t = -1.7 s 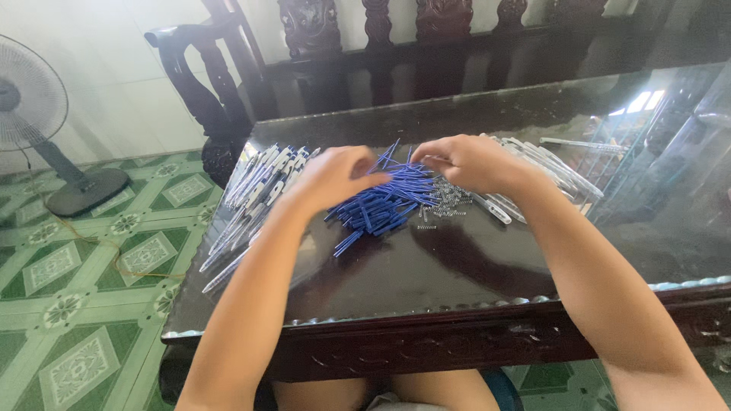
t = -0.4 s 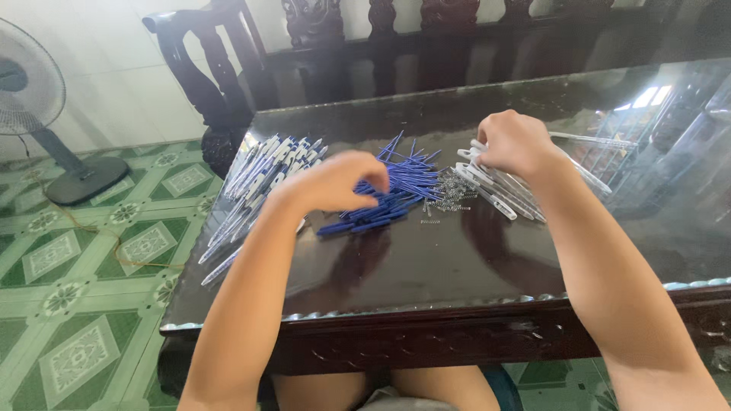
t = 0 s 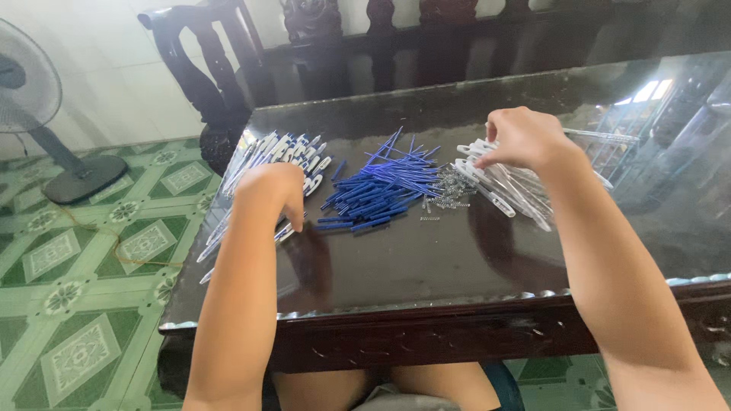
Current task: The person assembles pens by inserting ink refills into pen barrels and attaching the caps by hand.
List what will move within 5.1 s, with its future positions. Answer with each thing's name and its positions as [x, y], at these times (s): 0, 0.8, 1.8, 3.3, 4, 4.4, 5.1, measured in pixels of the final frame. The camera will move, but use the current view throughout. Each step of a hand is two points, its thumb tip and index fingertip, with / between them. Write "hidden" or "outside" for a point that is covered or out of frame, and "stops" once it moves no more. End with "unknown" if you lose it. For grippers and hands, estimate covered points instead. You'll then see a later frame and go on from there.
clear pen with white clip: hidden [391, 128] [421, 156] [462, 134] [500, 138] [488, 152] [489, 161]
left hand: [298, 233]/[290, 215] [392, 133]/[396, 108] [393, 161]/[375, 187] [349, 193]/[341, 193] [364, 158]/[363, 148] [304, 184]/[305, 183] [318, 188]/[306, 177]
right hand: [481, 165]/[494, 143] [411, 134]/[394, 108] [400, 165]/[388, 162] [453, 143]/[436, 139] [468, 171]/[455, 166] [478, 156]/[472, 143] [473, 150]/[480, 136]

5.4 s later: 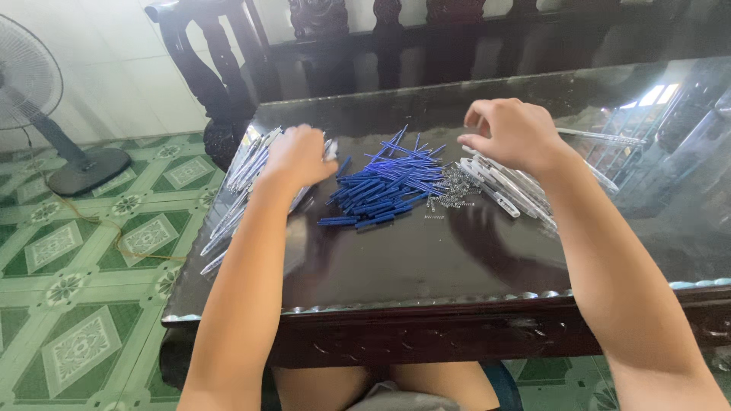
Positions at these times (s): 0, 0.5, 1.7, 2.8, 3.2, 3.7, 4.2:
clear pen with white clip: [320, 163] [398, 127] [464, 136] [519, 140] [506, 146] hidden hidden
clear pen with white clip: hidden hidden hidden hidden [327, 181] [349, 138] [428, 140]
left hand: [334, 168]/[315, 163] [402, 141]/[409, 86] [363, 182]/[360, 195] [374, 158]/[360, 148] [336, 176]/[327, 172] [351, 151]/[335, 148] [411, 150]/[403, 128]
right hand: [467, 142]/[470, 128] [408, 142]/[392, 136] [453, 147]/[434, 138] [486, 167]/[469, 161] [496, 148]/[495, 136] [471, 121]/[474, 106] [423, 125]/[433, 153]

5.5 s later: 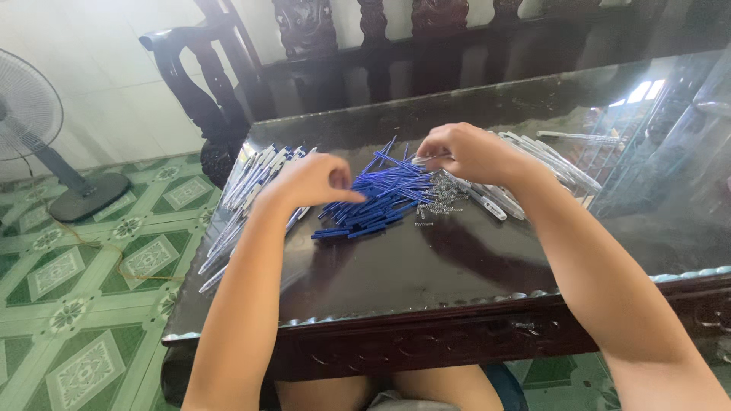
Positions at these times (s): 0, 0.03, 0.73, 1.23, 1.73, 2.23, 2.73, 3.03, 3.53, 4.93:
clear pen with white clip: [436, 159] [437, 158] [488, 154] [497, 137] [500, 145] hidden hidden hidden hidden hidden
clear pen with white clip: hidden hidden hidden [290, 224] [292, 222] [355, 191] [390, 148] [405, 170] [431, 161] [459, 168]
left hand: [364, 201]/[349, 190] [369, 200]/[350, 187] [356, 172]/[355, 172] [300, 195]/[298, 194] [305, 219]/[296, 202] [360, 182]/[362, 154] [374, 148]/[387, 127] [389, 174]/[382, 182] [357, 167]/[356, 186] [373, 170]/[373, 166]
right hand: [430, 172]/[423, 168] [429, 173]/[424, 169] [467, 176]/[449, 163] [471, 155]/[464, 154] [481, 148]/[485, 139] [393, 170]/[384, 129] [400, 154]/[385, 142] [402, 178]/[391, 171] [419, 167]/[399, 161] [457, 179]/[436, 173]

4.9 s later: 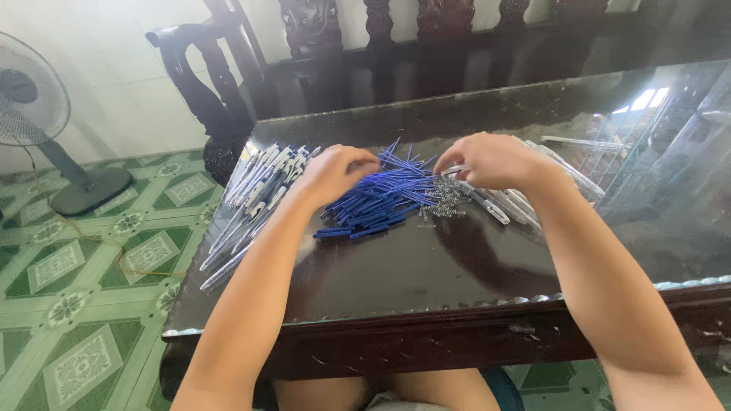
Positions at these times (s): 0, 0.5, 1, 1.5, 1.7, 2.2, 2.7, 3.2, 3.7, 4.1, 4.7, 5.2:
clear pen with white clip: [463, 169] [469, 167] [487, 155] [489, 151] [496, 156] hidden hidden hidden hidden hidden hidden hidden
clear pen with white clip: hidden hidden hidden hidden hidden [350, 162] [395, 146] [415, 160] [453, 152] [443, 166] [488, 146] [497, 148]
left hand: [377, 170]/[377, 166] [383, 172]/[379, 170] [325, 160]/[321, 154] [310, 195]/[298, 183] [302, 205]/[293, 188] [353, 181]/[340, 178] [376, 141]/[384, 158] [389, 165]/[373, 173] [350, 183]/[347, 191] [401, 175]/[392, 173] [299, 167]/[294, 157] [264, 187]/[247, 184]
right hand: [460, 180]/[439, 174] [462, 179]/[440, 170] [461, 164]/[453, 177] [479, 153]/[487, 148] [475, 154]/[477, 137] [413, 159]/[408, 138] [408, 143]/[401, 173] [408, 174]/[397, 167] [439, 161]/[418, 149] [422, 170]/[399, 168] [464, 170]/[454, 172] [484, 153]/[486, 137]

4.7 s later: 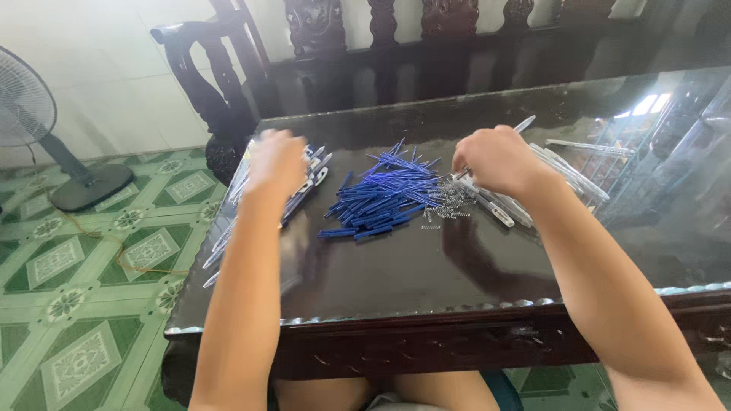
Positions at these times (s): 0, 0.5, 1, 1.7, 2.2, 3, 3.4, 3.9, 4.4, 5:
clear pen with white clip: hidden hidden hidden [396, 142] [416, 167] [433, 163] [459, 161] [461, 162] [509, 157] [500, 157]
left hand: [304, 166]/[299, 155] [269, 184]/[252, 181] [268, 189]/[250, 180] [397, 150]/[397, 130] [405, 165]/[394, 169] [379, 162]/[371, 173] [357, 201]/[347, 192] [409, 180]/[400, 159] [379, 167]/[372, 169] [299, 198]/[293, 191]
right hand: [469, 172]/[458, 173] [489, 155]/[491, 139] [475, 152]/[477, 137] [404, 151]/[389, 168] [416, 170]/[417, 181] [418, 171]/[401, 160] [440, 163]/[427, 162] [436, 172]/[428, 175] [466, 182]/[459, 184] [486, 156]/[484, 149]

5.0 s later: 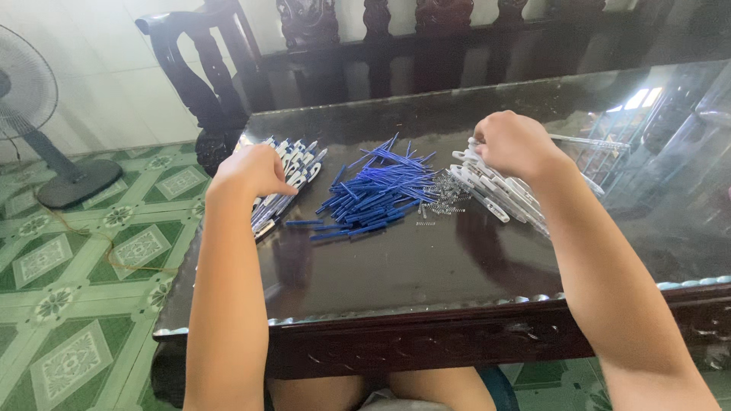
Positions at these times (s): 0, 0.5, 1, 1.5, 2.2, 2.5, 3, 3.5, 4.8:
clear pen with white clip: hidden hidden [340, 151] [407, 150] [407, 176] [419, 173] [410, 177] [419, 170] [416, 175]
left hand: [289, 195]/[283, 188] [290, 204]/[280, 183] [334, 167]/[321, 162] [395, 157]/[388, 147] [401, 189]/[384, 191] [400, 186]/[394, 192] [395, 186]/[390, 191] [395, 174]/[388, 185] [391, 175]/[388, 188]
right hand: [479, 150]/[477, 143] [467, 151]/[473, 134] [424, 148]/[420, 136] [414, 137]/[425, 179] [407, 183]/[408, 186] [408, 189]/[397, 182] [401, 191]/[393, 179] [410, 190]/[401, 173] [418, 180]/[403, 186]

